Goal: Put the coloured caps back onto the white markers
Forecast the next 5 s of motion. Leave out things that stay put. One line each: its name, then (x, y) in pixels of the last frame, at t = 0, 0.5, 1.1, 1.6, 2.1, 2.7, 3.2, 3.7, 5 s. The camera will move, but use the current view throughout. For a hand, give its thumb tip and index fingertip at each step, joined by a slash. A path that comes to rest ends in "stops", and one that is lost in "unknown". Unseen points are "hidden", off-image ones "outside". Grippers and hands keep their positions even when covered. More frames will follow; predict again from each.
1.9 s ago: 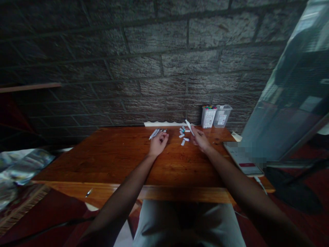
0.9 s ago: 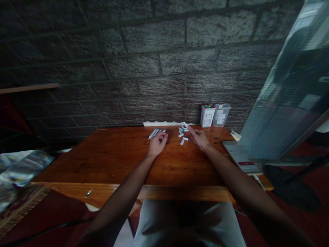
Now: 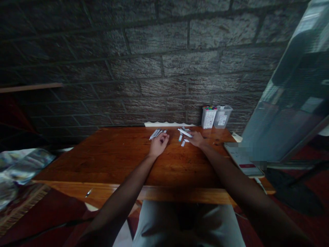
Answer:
white marker with teal end: (185, 133) (191, 133) (185, 137) (184, 140) (185, 138) (188, 139) (193, 138) (188, 134) (192, 133)
white marker cap: (180, 138) (179, 142) (175, 139) (175, 140) (181, 146) (188, 149) (191, 150) (190, 146) (187, 143)
left hand: (169, 137)/(168, 138) (177, 144)/(177, 141) (173, 141)/(174, 138) (174, 142)/(175, 138) (181, 152)/(181, 149) (171, 142)/(173, 142) (170, 142)/(171, 143) (169, 139)/(170, 143) (169, 138)/(168, 143)
right hand: (185, 137)/(183, 136) (190, 135)/(189, 134) (188, 139)/(186, 137) (187, 142)/(186, 138) (184, 138)/(184, 134) (185, 135)/(184, 135) (186, 131)/(190, 140) (185, 135)/(182, 134) (194, 129)/(195, 129)

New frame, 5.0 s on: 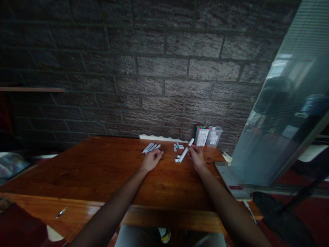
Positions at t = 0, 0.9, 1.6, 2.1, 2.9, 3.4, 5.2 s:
white marker with teal end: (186, 150) (214, 118) (210, 127) hidden hidden hidden hidden
white marker cap: (181, 159) (205, 122) hidden hidden hidden hidden hidden
clear plastic container: (214, 137) (214, 137) (214, 137) (212, 137) (198, 140) (191, 147) (193, 150)
left hand: (163, 153)/(162, 158) (167, 158)/(163, 165) (168, 159)/(164, 165) (167, 159)/(164, 164) (168, 159)/(164, 164) (167, 156)/(166, 156) (166, 156)/(166, 157)
right hand: (188, 146)/(189, 146) (217, 117)/(224, 112) (212, 126)/(210, 126) (214, 135)/(214, 128) (201, 133)/(203, 133) (187, 140)/(189, 138) (203, 144)/(213, 138)

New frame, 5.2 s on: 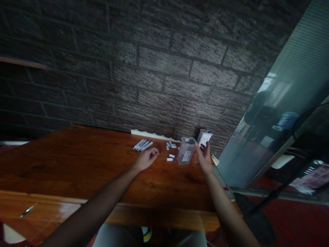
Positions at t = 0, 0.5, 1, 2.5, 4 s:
clear plastic container: (186, 151) (190, 147) (194, 144) stops
white marker with grey nib section: hidden hidden hidden (150, 144) (158, 143)
left hand: (159, 154)/(159, 155) (158, 154)/(158, 155) (157, 155)/(158, 154) (151, 148)/(151, 145) (158, 148)/(161, 143)

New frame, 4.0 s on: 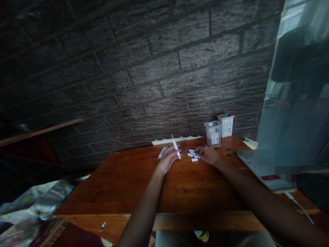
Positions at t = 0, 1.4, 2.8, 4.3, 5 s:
left hand: (178, 152)/(179, 146) (175, 149)/(174, 145) (175, 150)/(175, 145) (176, 150)/(174, 143) (174, 148)/(173, 142)
right hand: (197, 153)/(194, 154) (196, 155)/(196, 155) (199, 155)/(198, 157) (199, 159)/(198, 159) (193, 159)/(191, 156)

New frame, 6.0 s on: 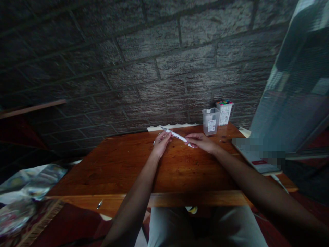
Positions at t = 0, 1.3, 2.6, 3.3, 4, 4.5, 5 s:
white marker with grey nib section: (174, 134) (192, 130) (191, 130) (192, 130) (194, 127) (193, 127) (196, 127)
white marker cap: (185, 140) (198, 137) hidden hidden hidden hidden hidden
left hand: (171, 134)/(172, 132) (172, 134)/(174, 137) (172, 135)/(174, 137) (172, 135)/(174, 137) (173, 137)/(174, 137) (178, 140)/(178, 138) (187, 137)/(189, 139)
right hand: (187, 140)/(184, 140) (193, 128)/(188, 132) (189, 132)/(190, 133) (193, 128)/(195, 139) (193, 128)/(193, 130) (195, 126)/(194, 134) (198, 125)/(194, 132)

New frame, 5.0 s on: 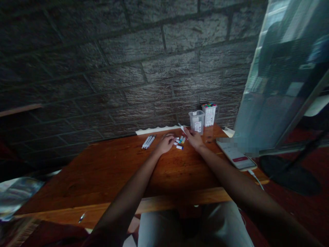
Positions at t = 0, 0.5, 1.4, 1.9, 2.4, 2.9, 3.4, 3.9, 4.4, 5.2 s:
white marker with grey nib section: (184, 130) (183, 129) (180, 132) (177, 137) (177, 140) (178, 139) (178, 140) (176, 137) (174, 137) (162, 134)
white marker cap: (177, 139) (172, 138) (165, 143) (162, 138) (163, 139) (165, 139) (165, 139) (167, 139) (166, 141) (165, 143)
left hand: (175, 140)/(177, 142) (171, 140)/(171, 142) (165, 142)/(164, 140) (163, 139)/(164, 137) (166, 139)/(166, 137) (167, 140)/(167, 136) (168, 140)/(168, 137) (170, 141)/(171, 137) (171, 142)/(172, 138) (166, 139)/(164, 139)
right hand: (184, 128)/(182, 135) (184, 128)/(182, 134) (181, 132)/(184, 139) (178, 139)/(177, 139) (178, 142)/(176, 140) (178, 141)/(176, 140) (178, 143)/(177, 141) (182, 131)/(181, 131) (181, 131)/(181, 135) (184, 128)/(185, 133)

